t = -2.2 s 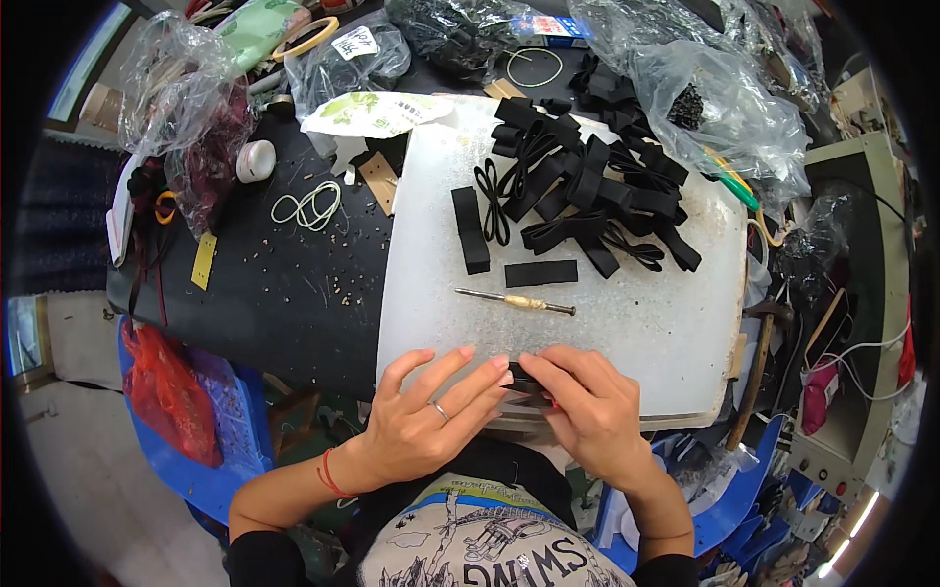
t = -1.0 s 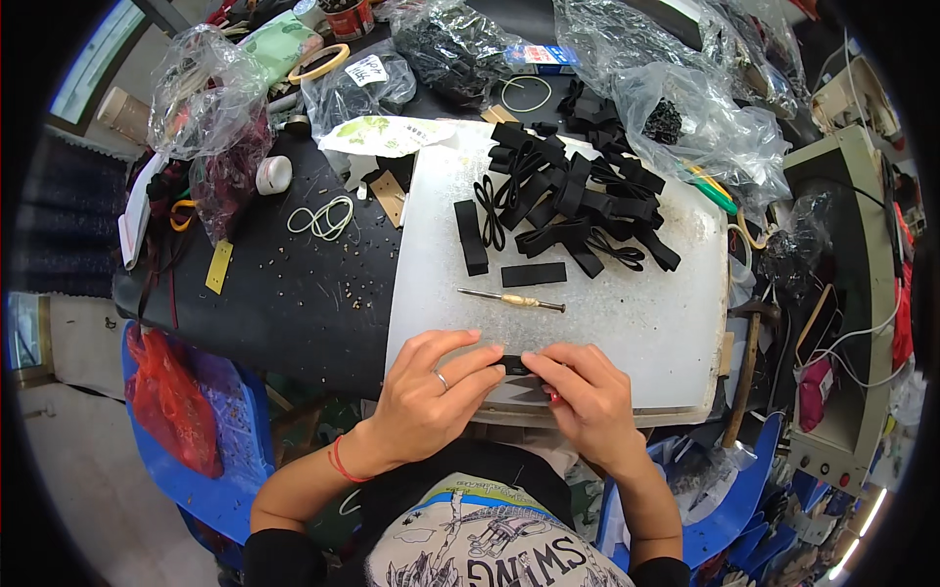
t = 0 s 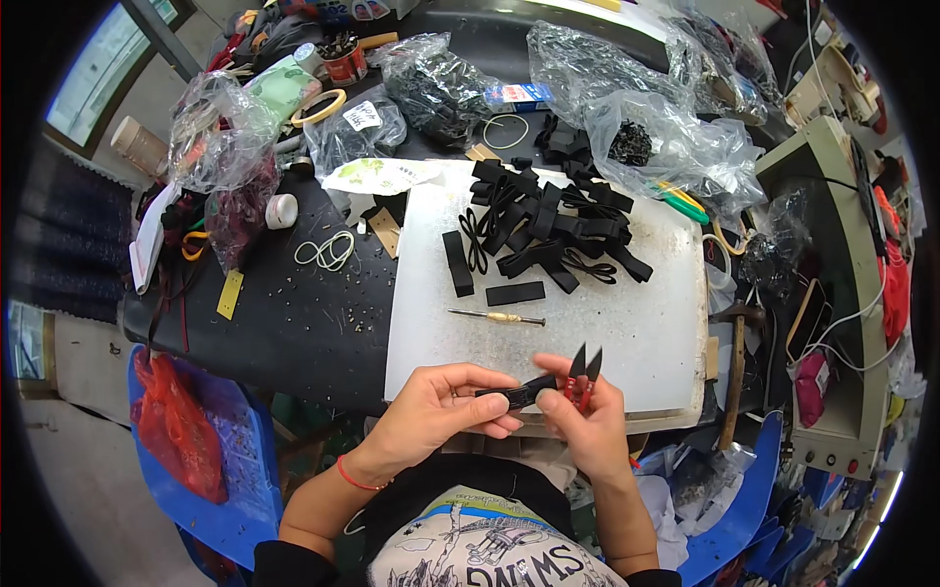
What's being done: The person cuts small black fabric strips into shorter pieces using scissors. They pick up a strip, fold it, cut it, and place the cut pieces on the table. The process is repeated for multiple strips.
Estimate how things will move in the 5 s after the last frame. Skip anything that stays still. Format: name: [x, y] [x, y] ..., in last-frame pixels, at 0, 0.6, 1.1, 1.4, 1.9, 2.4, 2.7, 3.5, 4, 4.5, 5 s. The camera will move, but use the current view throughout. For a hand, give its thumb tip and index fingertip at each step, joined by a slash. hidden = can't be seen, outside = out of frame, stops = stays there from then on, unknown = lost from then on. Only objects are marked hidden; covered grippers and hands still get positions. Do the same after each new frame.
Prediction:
red-handled thread snips: [582, 380] [566, 411] [585, 395] [579, 385] [592, 367] [576, 380] [570, 396] [593, 442] [569, 439] [565, 443] [550, 435]
black ribbon bow with clip: [517, 395] [512, 402] [524, 375] [528, 379] [551, 383] [529, 396] hidden hidden hidden hidden hidden
left hand: [498, 402]/[512, 385] [498, 401]/[505, 381] [480, 387]/[493, 370] [503, 398]/[512, 382] [527, 409]/[534, 390] [516, 413]/[519, 386] [528, 418]/[529, 412] [546, 476]/[559, 461] [532, 464]/[539, 454] [521, 459]/[526, 451] [513, 451]/[510, 444]
right hand: [532, 399]/[538, 358] [539, 418]/[521, 384] [569, 388]/[562, 363] [555, 375]/[553, 359] [562, 375]/[553, 383] [546, 390]/[539, 389] [538, 404]/[541, 396] [562, 444]/[556, 436] [539, 444]/[548, 433] [528, 453]/[521, 444] [516, 442]/[519, 428]

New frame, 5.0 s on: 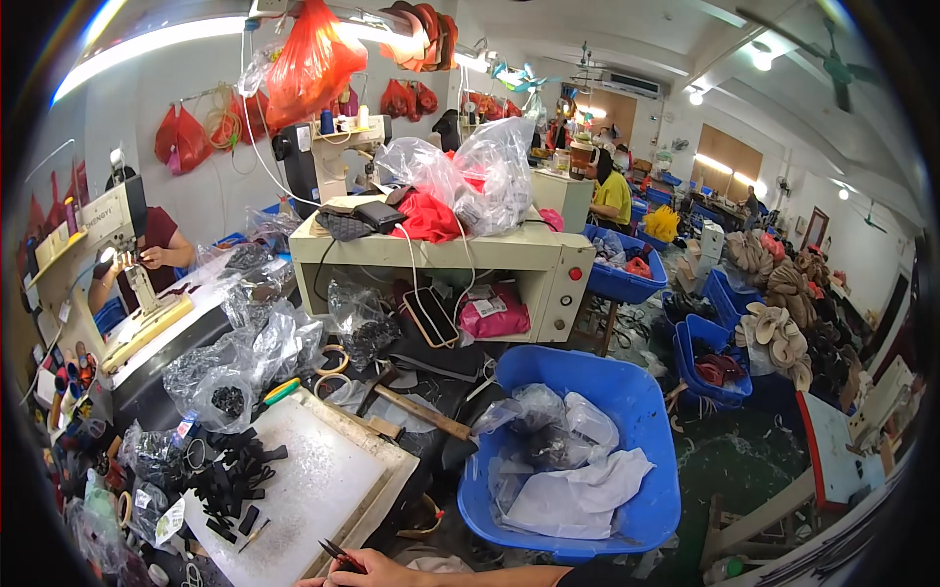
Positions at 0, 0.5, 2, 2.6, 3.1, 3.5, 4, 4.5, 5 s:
red-handled thread snips: [347, 559] hidden [311, 528] [325, 535] [317, 538] [314, 539] hidden hidden hidden
black ribbon bow with clip: hidden [314, 564] [301, 556] [308, 560] [307, 562] [301, 560] outside outside outside
left hand: [329, 581]/[332, 582] [303, 574]/[304, 567] [272, 562]/[283, 552] [301, 577]/[291, 568] [291, 567]/[289, 556] [285, 568]/[286, 557] outside outside [274, 546]/[266, 535]
right hand: [332, 578]/[333, 572] [309, 568]/[306, 542] [307, 545]/[292, 535] [315, 553]/[303, 546] [314, 555]/[298, 542] [307, 552]/[292, 541] [237, 398]/[242, 399] [250, 390]/[247, 385] [281, 517]/[266, 515]

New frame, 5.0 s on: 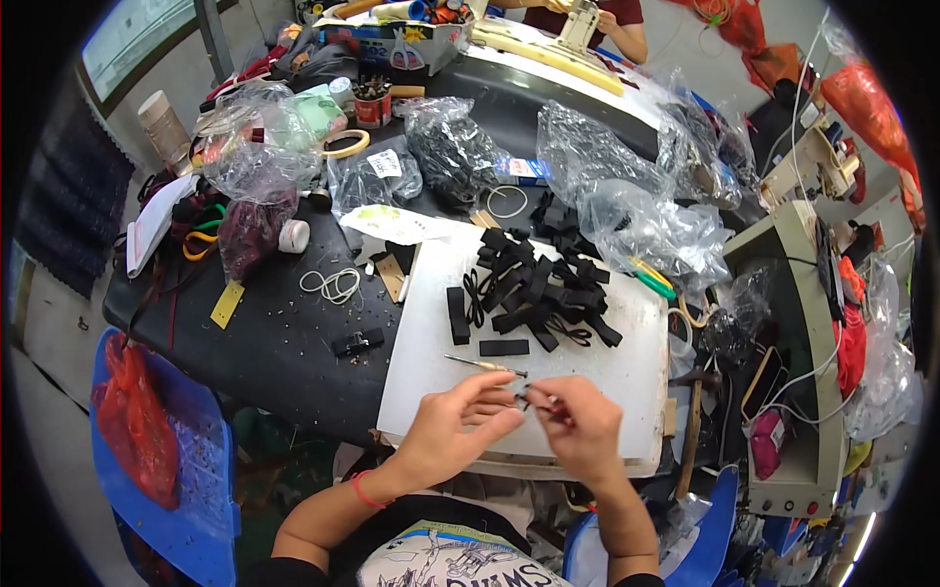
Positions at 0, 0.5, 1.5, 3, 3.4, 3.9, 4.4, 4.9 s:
red-handled thread snips: hidden [567, 415] [528, 420] [603, 414] [546, 408] [535, 415] [531, 418] [505, 432]
black ribbon bow: hidden hidden hidden [546, 404] [479, 418] [483, 418] [482, 419] [477, 412]
small metal clip: [523, 399] [507, 419] [496, 424] [481, 398] [492, 414] [493, 411] [484, 415] hidden
left hand: [507, 412]/[508, 383] [503, 425]/[509, 414] [490, 424]/[499, 421] [465, 392]/[483, 382] [469, 395]/[496, 395] [478, 421]/[487, 399] [473, 418]/[485, 405] [464, 409]/[476, 398]
right hand: [549, 394]/[544, 381] [527, 413]/[516, 412] [507, 415]/[506, 414] [555, 412]/[567, 396] [503, 414]/[511, 403] [496, 421]/[503, 405] [493, 423]/[495, 407] [512, 437]/[512, 425]

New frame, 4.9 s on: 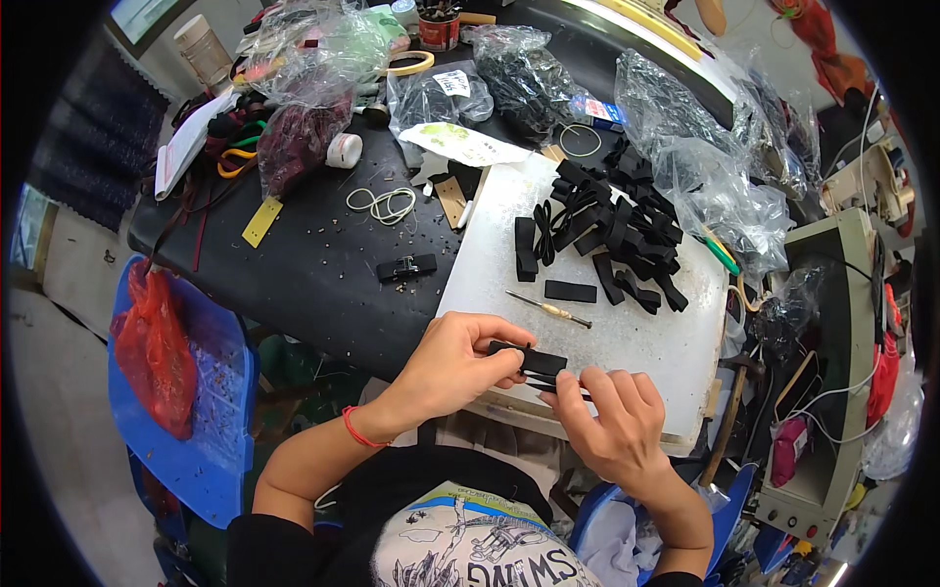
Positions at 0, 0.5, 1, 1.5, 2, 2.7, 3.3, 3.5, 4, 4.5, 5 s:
red-handled thread snips: [557, 386] [555, 386] [570, 381] [585, 377] [601, 372] [575, 394] [551, 393] [553, 395] [564, 384] [574, 374] [586, 398]
black ribbon bow: [527, 360] [530, 364] [529, 373] [541, 331] [546, 370] [522, 368] [520, 373] [523, 379] [535, 371] [532, 368] [538, 381]
left hand: [516, 355]/[528, 344] [517, 360]/[528, 350] [513, 377]/[533, 357] [548, 342]/[549, 319] [537, 385]/[545, 356] [508, 373]/[517, 360] [515, 381]/[520, 369] [514, 388]/[521, 368] [514, 376]/[528, 353] [520, 375]/[529, 356] [522, 375]/[535, 367]
right hand: [562, 393]/[567, 379] [553, 394]/[565, 383] [549, 386]/[562, 390] [542, 383]/[564, 376] [564, 364]/[563, 370] [547, 395]/[563, 379] [546, 404]/[561, 385] [546, 408]/[562, 390] [559, 403]/[587, 395] [537, 379]/[542, 375] [544, 400]/[551, 356]

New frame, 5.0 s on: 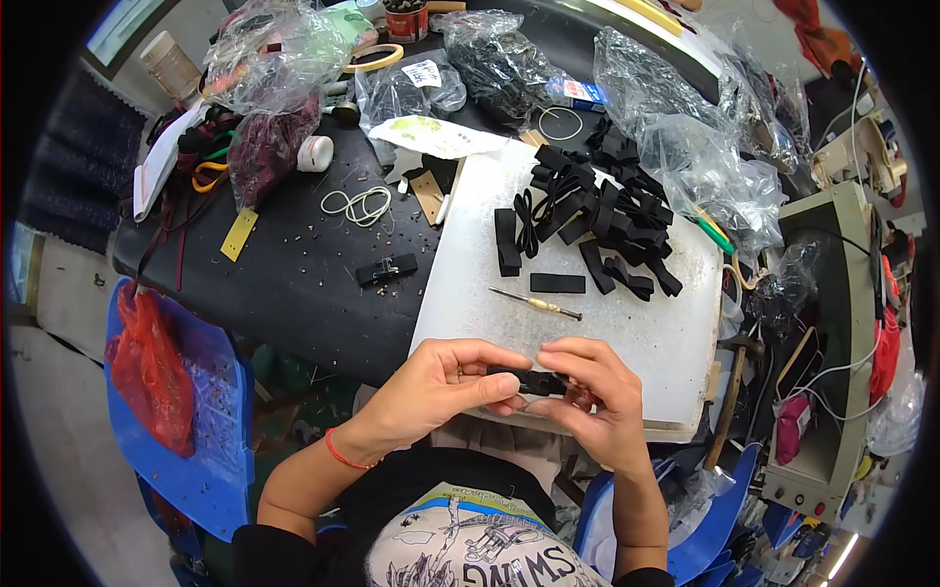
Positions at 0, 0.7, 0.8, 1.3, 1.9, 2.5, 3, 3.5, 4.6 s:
red-handled thread snips: [580, 396] [603, 362] [600, 362] [592, 386] [588, 365] [570, 415] [634, 381] [575, 364] [585, 365]
black ribbon bow: [529, 382] [540, 378] [536, 377] [532, 396] [531, 380] [516, 394] [544, 331] [545, 331] [530, 381]
left hand: [511, 377]/[526, 366] [521, 368]/[538, 360] [520, 371]/[540, 359] [536, 413]/[541, 377] [509, 385]/[523, 363] [503, 383]/[519, 360] [480, 357]/[489, 337] [509, 346]/[528, 311] [517, 383]/[528, 359]
right hand: [537, 400]/[540, 355] [566, 374]/[554, 362] [564, 372]/[552, 366] [555, 390]/[549, 382] [560, 378]/[546, 370] [538, 413]/[525, 379] [590, 376]/[598, 342] [568, 362]/[569, 324] [543, 386]/[547, 365]

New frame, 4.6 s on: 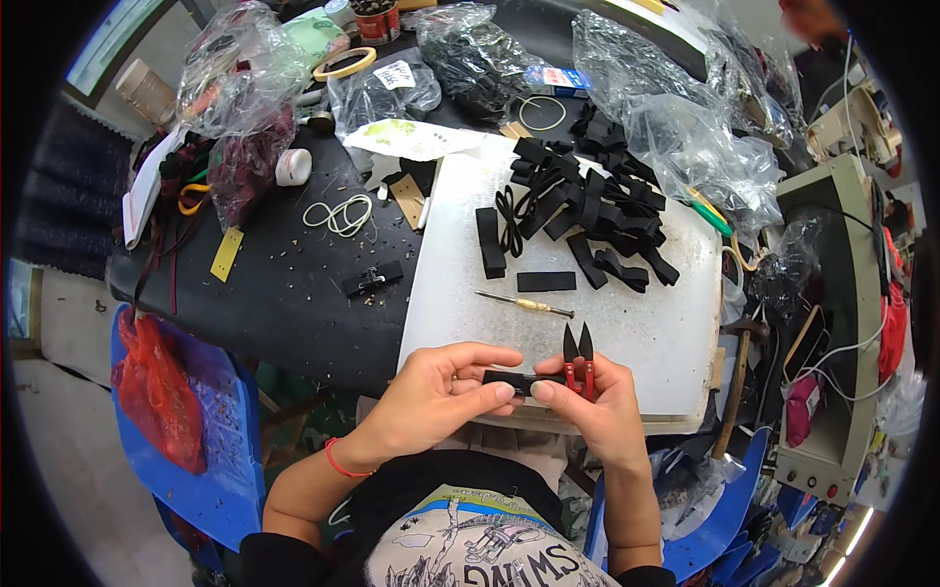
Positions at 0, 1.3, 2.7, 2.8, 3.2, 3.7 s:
red-handled thread snips: [579, 364] [524, 333] [573, 336] [584, 331] [626, 313] [668, 294]
black ribbon bow with clip: [373, 279] [373, 279] [328, 286] [330, 287] [321, 288] [306, 290]
black ribbon bow: [523, 383] [373, 317] [375, 321] [375, 321] hidden hidden
small metal clip: [529, 383] [377, 314] [378, 318] [378, 318] hidden hidden
left hand: [508, 388]/[520, 361] [364, 324]/[368, 315] [317, 291]/[320, 282] [306, 282]/[304, 270] [396, 295]/[404, 278] [470, 250]/[481, 239]
right hand: [536, 388]/[540, 365] [498, 348]/[490, 333] [548, 336]/[557, 321] [620, 309]/[632, 322] [664, 155]/[664, 155] [657, 297]/[679, 270]

